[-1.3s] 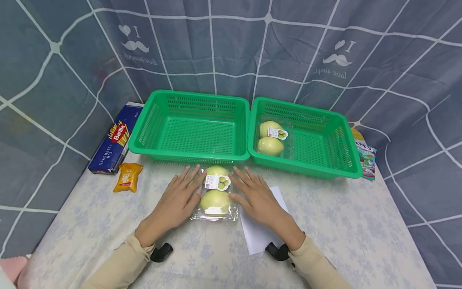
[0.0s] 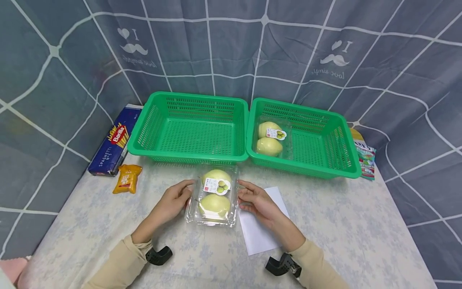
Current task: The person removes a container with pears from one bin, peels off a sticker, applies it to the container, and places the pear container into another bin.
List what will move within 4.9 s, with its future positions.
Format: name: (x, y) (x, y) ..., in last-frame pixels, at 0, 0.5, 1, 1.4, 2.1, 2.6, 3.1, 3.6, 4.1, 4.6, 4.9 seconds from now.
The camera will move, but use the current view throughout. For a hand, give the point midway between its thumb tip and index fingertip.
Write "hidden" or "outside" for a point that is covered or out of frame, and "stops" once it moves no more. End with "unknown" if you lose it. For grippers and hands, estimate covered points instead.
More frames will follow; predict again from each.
clear plastic container of pears: (214, 195) (216, 198) (226, 204) (237, 205) (256, 190) (272, 176) (278, 170) (280, 170) (284, 169) (286, 169) (288, 170)
left hand: (191, 184) (194, 187) (204, 193) (212, 194) (228, 182) (242, 169) (250, 161) (252, 160) (255, 159) (257, 160) (260, 160)
right hand: (236, 188) (237, 194) (248, 200) (260, 199) (280, 188) (298, 176) (302, 171) (305, 170) (308, 169) (312, 169) (314, 170)

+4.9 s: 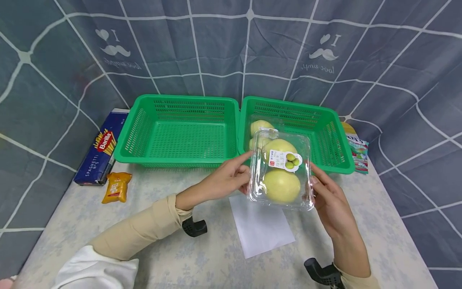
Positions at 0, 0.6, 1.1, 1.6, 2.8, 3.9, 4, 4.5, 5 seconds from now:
clear plastic container of pears: (281, 170) (284, 164) (288, 157) (297, 149) (314, 128) (308, 140) (306, 140) stops
left hand: (251, 161) (254, 156) (259, 150) (267, 147) (291, 126) (301, 146) (301, 146) (305, 152) (299, 152)
right hand: (307, 169) (310, 164) (311, 158) (318, 150) (332, 127) (325, 138) (325, 140) (318, 148) (317, 145)

